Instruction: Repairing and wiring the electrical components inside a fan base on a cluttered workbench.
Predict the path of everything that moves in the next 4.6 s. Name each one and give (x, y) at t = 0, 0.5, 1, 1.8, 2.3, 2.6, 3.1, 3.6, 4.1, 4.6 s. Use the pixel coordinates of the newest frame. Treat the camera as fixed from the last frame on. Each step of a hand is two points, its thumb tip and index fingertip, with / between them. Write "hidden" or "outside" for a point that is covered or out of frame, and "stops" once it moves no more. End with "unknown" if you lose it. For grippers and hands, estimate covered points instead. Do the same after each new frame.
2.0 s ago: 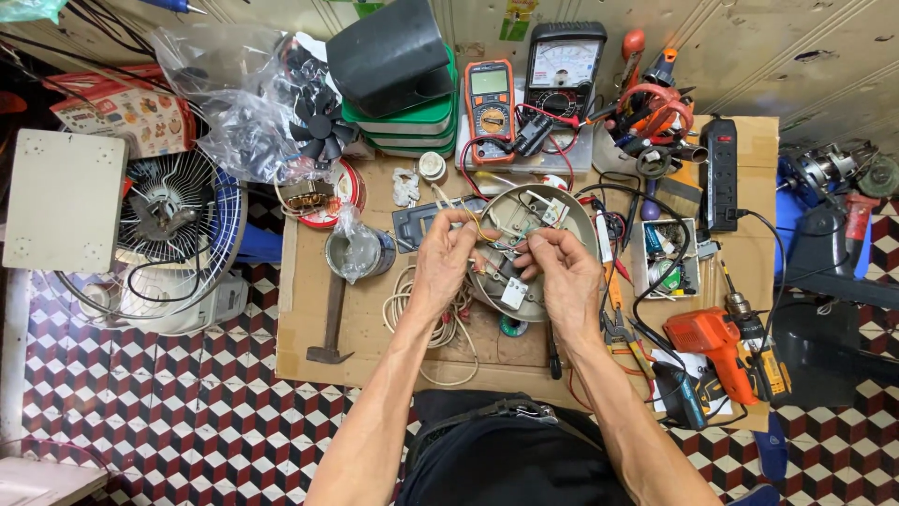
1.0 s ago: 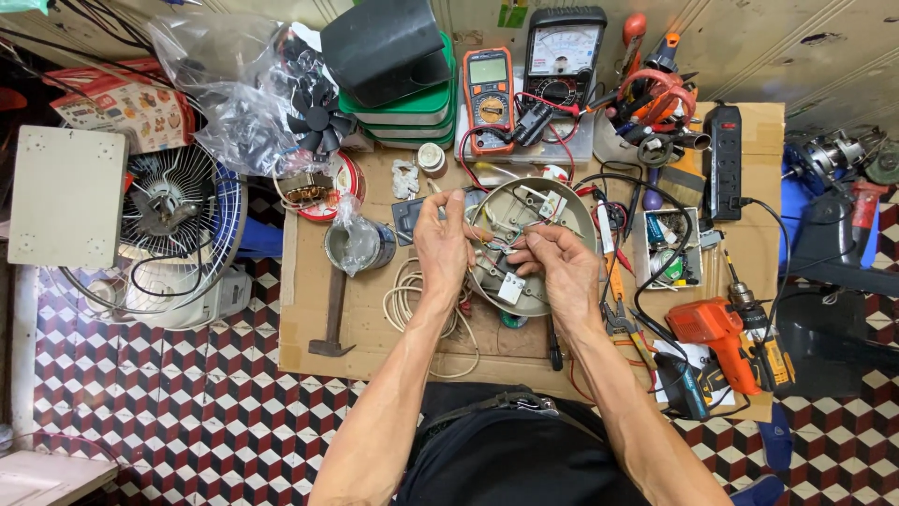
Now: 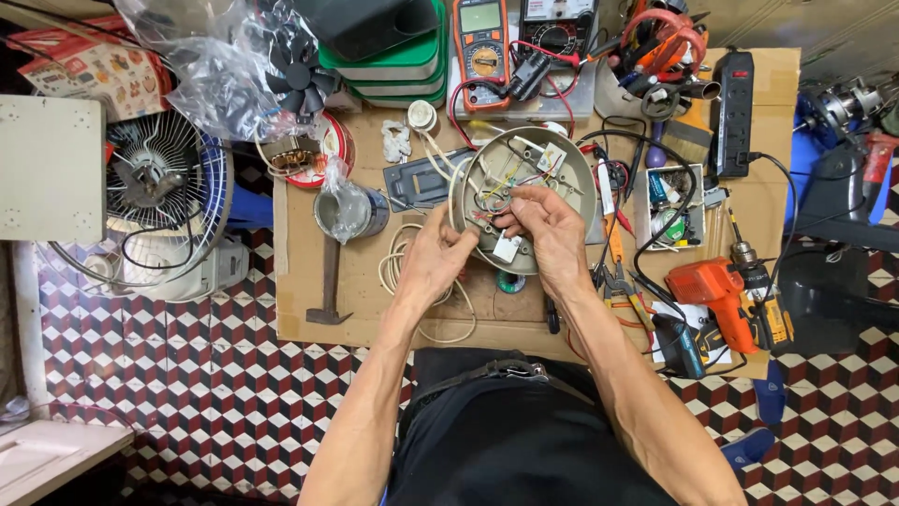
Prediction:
round beige fan base with wiring: (527, 201) (518, 238) (503, 253) (499, 259) (500, 264) (500, 261) (501, 262) (501, 259) (500, 254) (504, 252)
coiled cream power cord: (426, 278) (437, 281) (412, 296) stops
left hand: (474, 233)/(449, 200) (458, 269)/(441, 240) (497, 244)/(513, 221) (490, 249)/(504, 228) (481, 242)/(495, 225) (487, 243)/(499, 229) (491, 250)/(493, 238) (489, 232)/(494, 227) (488, 222)/(483, 227) (480, 215)/(475, 225)
right hand: (516, 203)/(510, 194) (512, 241)/(508, 228) (509, 255)/(513, 245) (514, 259)/(514, 250) (520, 257)/(515, 249) (521, 249)/(515, 245) (524, 244)/(518, 238) (506, 253)/(508, 236) stops

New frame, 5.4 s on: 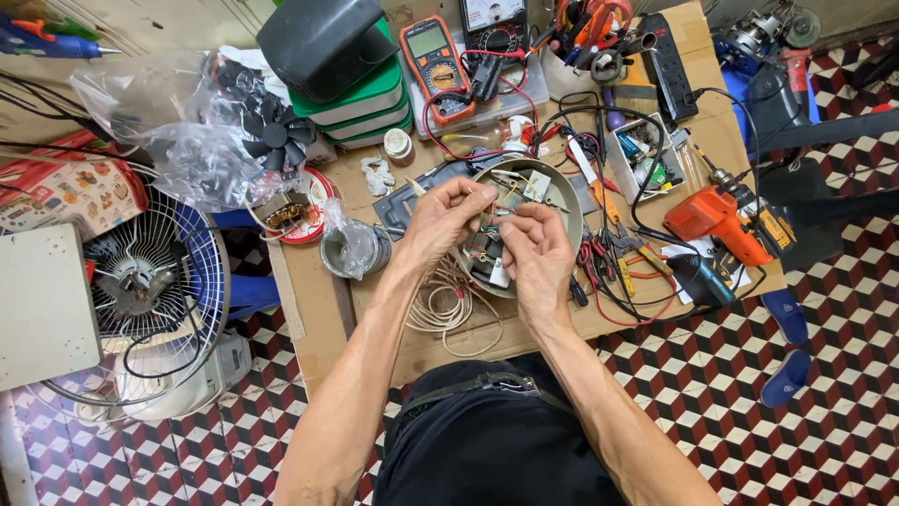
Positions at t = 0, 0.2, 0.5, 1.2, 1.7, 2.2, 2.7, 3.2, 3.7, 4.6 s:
round beige fan base with wiring: (518, 228) (520, 229) (517, 231) (509, 224) (510, 225) (512, 225) (513, 227) (523, 219) (525, 206) (509, 220)
yellow-handled wire stripper: (629, 249) (629, 249) (629, 249) (629, 249) (629, 249) (629, 249) (629, 249) (629, 249) (638, 236) (798, 234)
left hand: (488, 192)/(488, 199) (484, 189)/(487, 196) (489, 191)/(492, 199) (484, 186)/(483, 194) (491, 193)/(494, 190) (488, 188)/(492, 178) (489, 194)/(489, 187) (509, 209)/(507, 197) (503, 190)/(505, 189) (506, 192)/(506, 190)
right hand: (505, 227)/(517, 209) (514, 233)/(524, 211) (514, 225)/(512, 209) (495, 261)/(489, 254) (492, 202)/(489, 200) (500, 201)/(494, 201) (504, 204)/(498, 201) (522, 194)/(515, 192) (635, 241)/(653, 233) (757, 241)/(764, 198)

